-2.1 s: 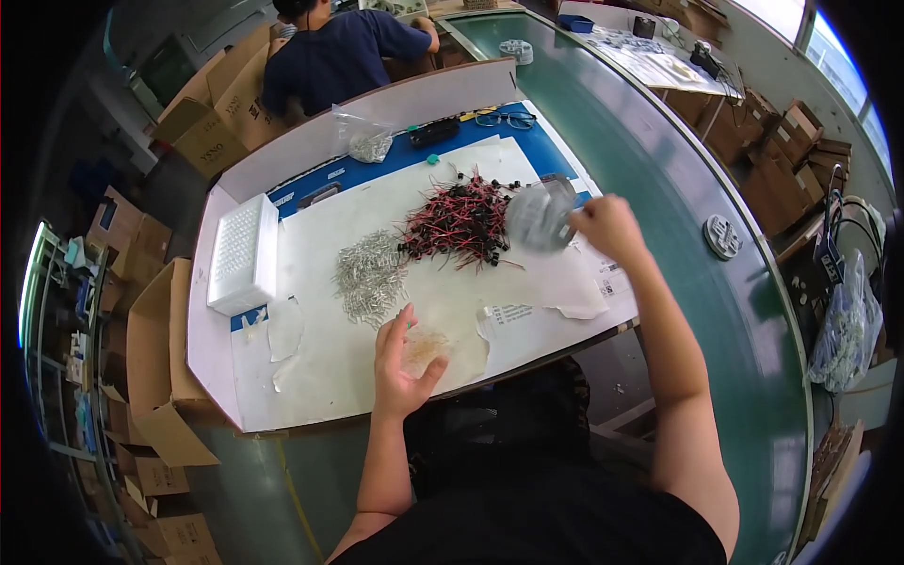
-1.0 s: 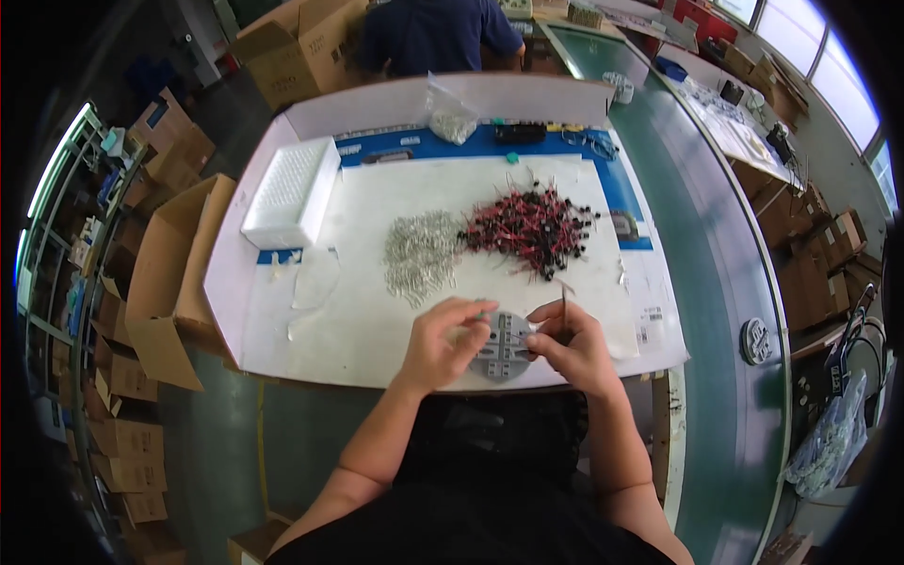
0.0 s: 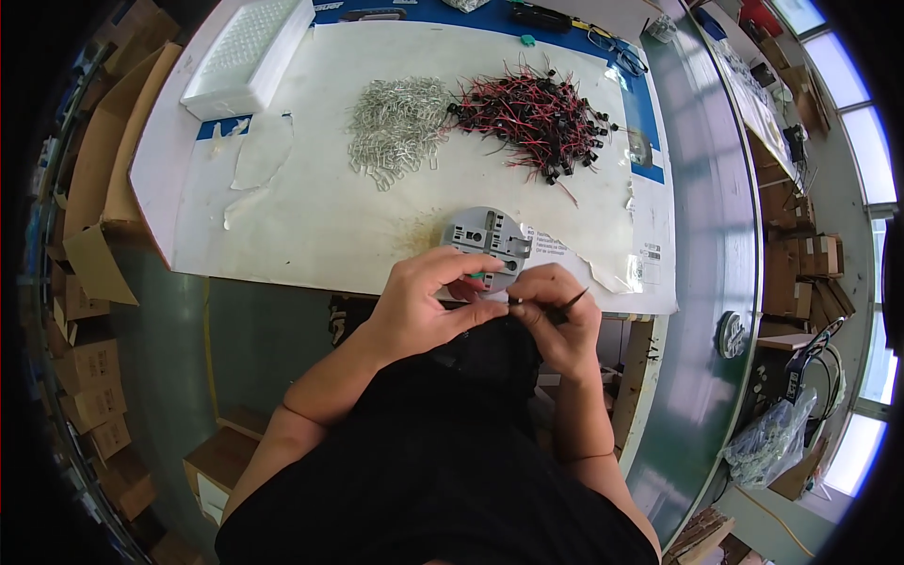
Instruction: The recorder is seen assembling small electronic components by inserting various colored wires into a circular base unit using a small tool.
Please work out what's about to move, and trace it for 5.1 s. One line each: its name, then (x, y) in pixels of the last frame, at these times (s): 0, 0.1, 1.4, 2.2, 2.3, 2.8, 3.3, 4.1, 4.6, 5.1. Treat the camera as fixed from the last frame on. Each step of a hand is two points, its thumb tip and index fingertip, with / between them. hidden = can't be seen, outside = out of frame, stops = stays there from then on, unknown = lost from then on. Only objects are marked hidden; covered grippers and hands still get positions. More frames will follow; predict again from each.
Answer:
small dark-handled screwdriver: (569, 304) (561, 314) (525, 266) (534, 270) (535, 270) (587, 256) (537, 167) (512, 155) (519, 188) (528, 198)
small green plastic piece: (479, 278) hidden hidden hidden hidden hidden hidden (439, 226) (469, 224) (474, 217)
black component with red and black wires: (513, 301) (506, 310) (508, 263) hidden hidden hidden hidden (513, 261) stops
left hand: (503, 301)/(499, 278) (497, 303)/(492, 281) (494, 257)/(491, 238) (503, 261)/(496, 237) (505, 260)/(496, 236) (503, 262)/(497, 234) (499, 256)/(499, 234) (446, 240)/(443, 208) (474, 239)/(475, 210) (475, 232)/(480, 204)
right hand: (512, 301)/(513, 285) (508, 311)/(510, 296) (524, 275)/(521, 263) (525, 272)/(525, 262) (526, 273)/(526, 264) (603, 237)/(557, 260) (494, 191)/(503, 203) (494, 191)/(501, 181) (500, 218)/(513, 207) (501, 215)/(514, 227)

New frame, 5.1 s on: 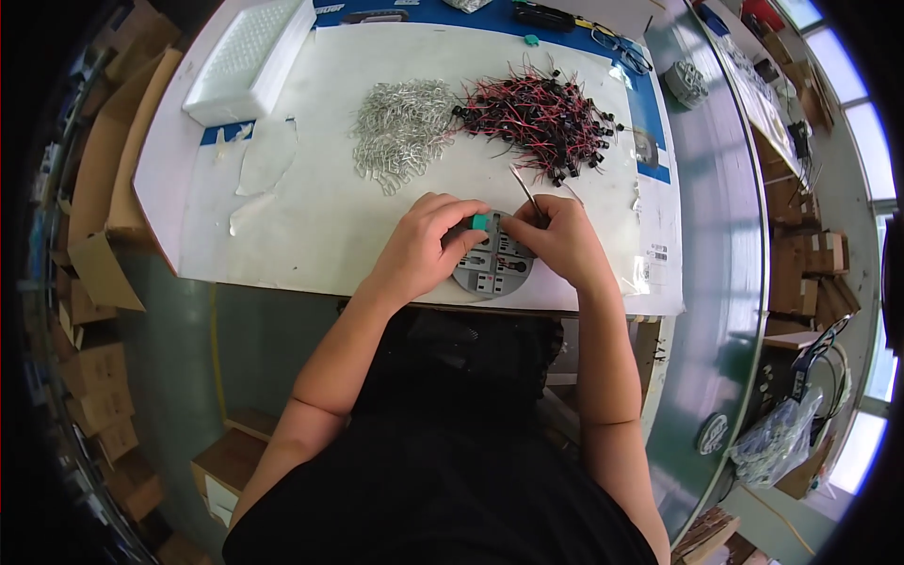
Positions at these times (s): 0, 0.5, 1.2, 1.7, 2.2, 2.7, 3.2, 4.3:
round gray plastic base: (492, 256) (495, 256) (513, 258) (495, 247) (513, 245) (513, 249) stops
small dark-handled screwdriver: (533, 202) (547, 196) (584, 213) (551, 237) (541, 261) (516, 260) stops
small green plastic piece: (479, 222) (498, 219) (506, 220) hidden hidden hidden hidden hidden
left hand: (480, 236)/(485, 209) (500, 230)/(506, 204) (503, 297)/(540, 220) (478, 299)/(472, 206) (500, 296)/(497, 201) (498, 299)/(497, 201) stops
right hand: (506, 219)/(519, 230) (522, 202)/(521, 219) (601, 190)/(566, 184) (558, 241)/(551, 242) (532, 263)/(552, 280) (524, 265)/(543, 284) (519, 262)/(533, 277) (520, 261)/(543, 281)

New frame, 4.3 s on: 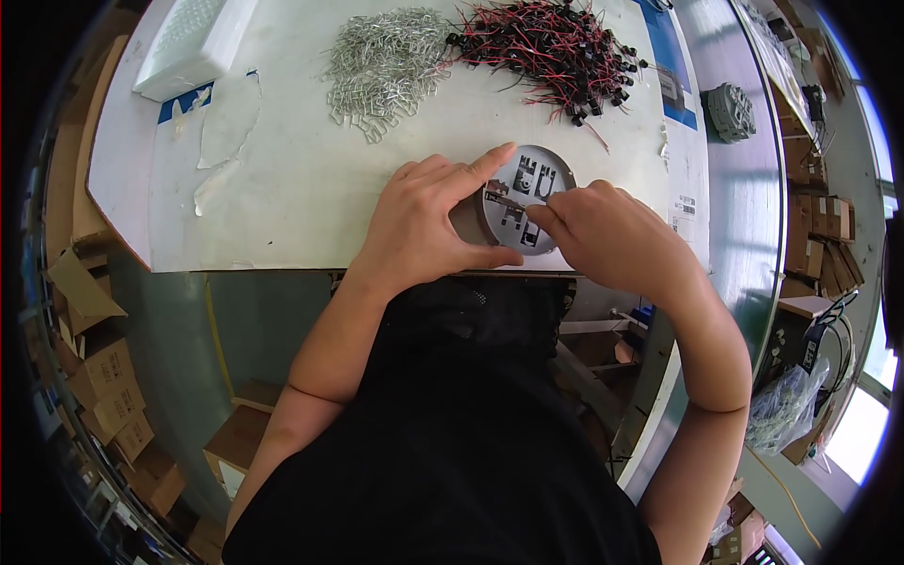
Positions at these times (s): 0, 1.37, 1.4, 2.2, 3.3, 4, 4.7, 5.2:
round gray plastic base: (527, 201) (776, 282) stops
round gray plastic base: (733, 110) (733, 110) (733, 110) (670, 127) (502, 190) (501, 211) stops
round gray plastic base: hidden (732, 156) (732, 156) (667, 148) (685, 141) stops
round gray plastic base: hidden (725, 163) (725, 163) (659, 160) (668, 151) stops
small dark-handled screwdriver: (525, 209) (743, 238) (752, 222) (719, 143) (570, 166) (655, 180) (617, 223) (608, 217)
small green plastic piece: hidden (702, 90) (709, 93) (662, 160) hidden hidden hidden (486, 215)
black component with red and black wires: hidden hidden hidden hidden hidden (629, 136) (546, 218) (561, 215)
left hand: (507, 260)/(511, 145) (706, 76)/(683, 67) (724, 75)/(699, 69) (689, 198)/(640, 134) (488, 237)/(481, 134) (514, 228)/(514, 144) (524, 226)/(527, 214) (508, 225)/(505, 214)
right hand: (539, 213)/(564, 236) (779, 214)/(767, 206) (771, 196)/(757, 188) (704, 122)/(691, 100) (554, 178)/(572, 186) (638, 144)/(629, 132) (544, 229)/(551, 204) (564, 221)/(562, 202)

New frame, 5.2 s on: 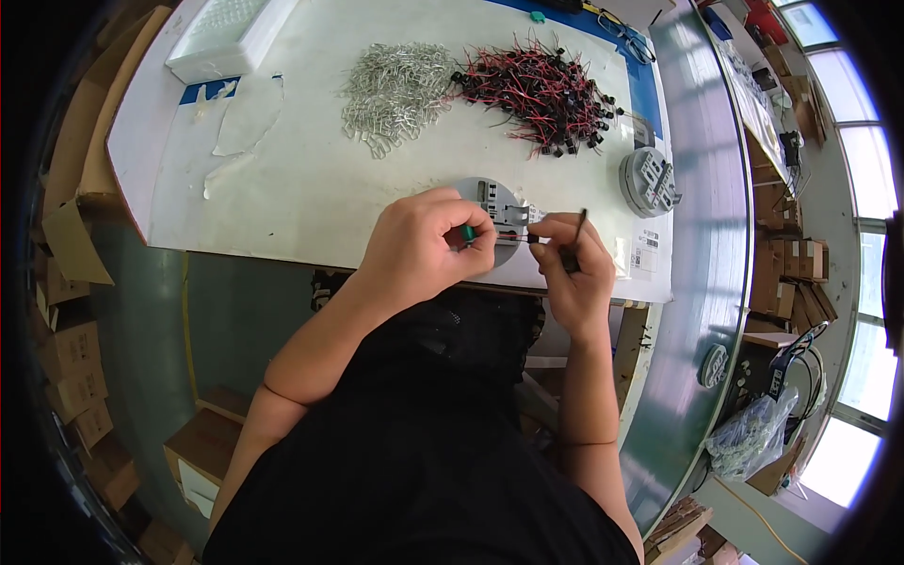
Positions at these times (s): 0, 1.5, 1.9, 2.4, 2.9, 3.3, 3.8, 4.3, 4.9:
small dark-handled screwdriver: (575, 243) (521, 169) (466, 88) (504, 101) (506, 106) (528, 110) (528, 164) (516, 168) (553, 166)
small green plastic piece: (468, 233) (468, 212) (470, 214) (449, 208) (443, 205) (439, 198) (456, 201) (453, 201) (475, 184)
black component with red and black wires: (533, 237) (510, 237) stops
left hand: (486, 243)/(484, 234) (475, 229)/(477, 207) (476, 232)/(479, 209) (454, 217)/(457, 202) (450, 214)/(452, 200) (452, 211)/(448, 190) (458, 218)/(461, 183) (456, 219)/(460, 187) (472, 198)/(483, 167)
right hand: (535, 246)/(535, 228) (531, 159)/(519, 193) (457, 117)/(470, 110) (489, 134)/(491, 129) (487, 138)/(485, 130) (499, 142)/(506, 142) (509, 191)/(516, 196) (502, 193)/(510, 195) (511, 175)/(508, 183)

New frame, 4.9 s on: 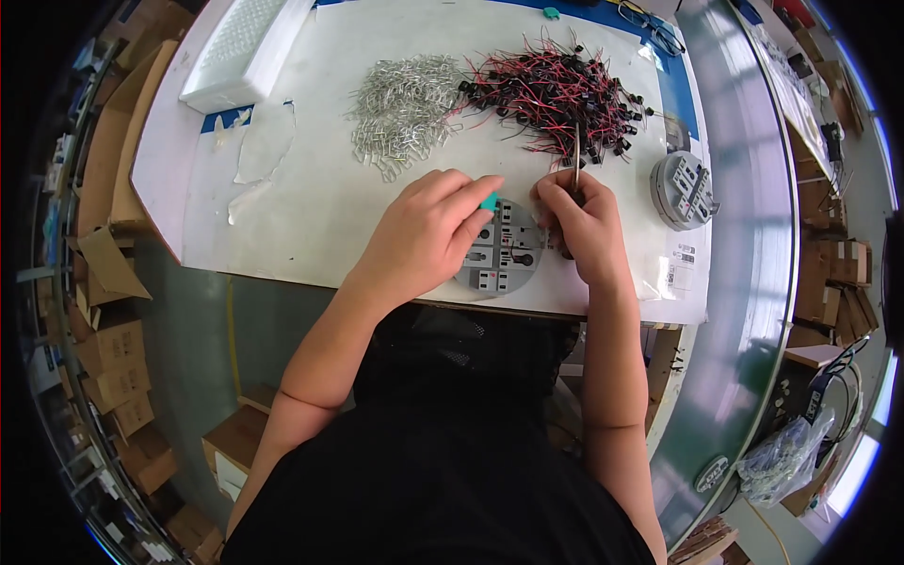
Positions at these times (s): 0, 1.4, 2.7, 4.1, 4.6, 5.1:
round gray plastic base: (497, 247) (494, 245) (487, 241) (490, 247) (696, 260) (770, 266)
small dark-handled screwdriver: (575, 177) (560, 239) (519, 260) (517, 250) hidden hidden
small green plastic piece: (489, 202) hidden hidden hidden hidden (442, 230)
left hand: (486, 216)/(497, 184) (489, 291)/(470, 185) (491, 301)/(485, 193) (478, 290)/(481, 192) (452, 237)/(469, 215) (446, 234)/(455, 214)
right hand: (530, 188)/(529, 196) (561, 247)/(557, 248) (523, 267)/(539, 275) (528, 268)/(551, 267) (617, 229)/(664, 205) (782, 268)/(774, 273)

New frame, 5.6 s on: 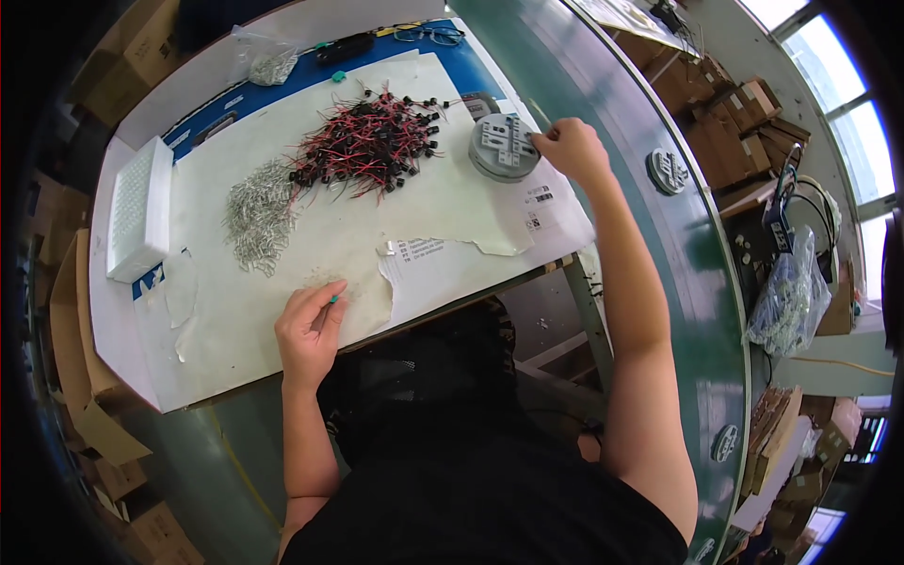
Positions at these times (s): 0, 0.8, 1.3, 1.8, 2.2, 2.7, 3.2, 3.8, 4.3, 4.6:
round gray plastic base: (504, 144) (369, 273) stops
small dark-handled screwdriver: hidden (453, 128) (447, 139) (517, 191) (459, 263) (458, 301) (446, 279) (426, 270) (437, 270) (439, 251)
small green plastic piece: (333, 299) (319, 259) (316, 255) (312, 250) (353, 262) (375, 304) hidden hidden hidden hidden
black component with red and black wires: hidden hidden (437, 153) (492, 178) (412, 280) (410, 317) (406, 292) (406, 278) (408, 280) hidden
left hand: (344, 301)/(340, 282) (388, 320)/(333, 251) unknown
right hand: (535, 135)/(554, 146) (441, 148)/(445, 139) (443, 160)/(448, 148) (487, 191)/(489, 171) (410, 284)/(406, 264) (410, 330)/(406, 309) (415, 297)/(409, 277) (415, 280)/(409, 271) (417, 277)/(415, 278) (432, 229)/(416, 269)

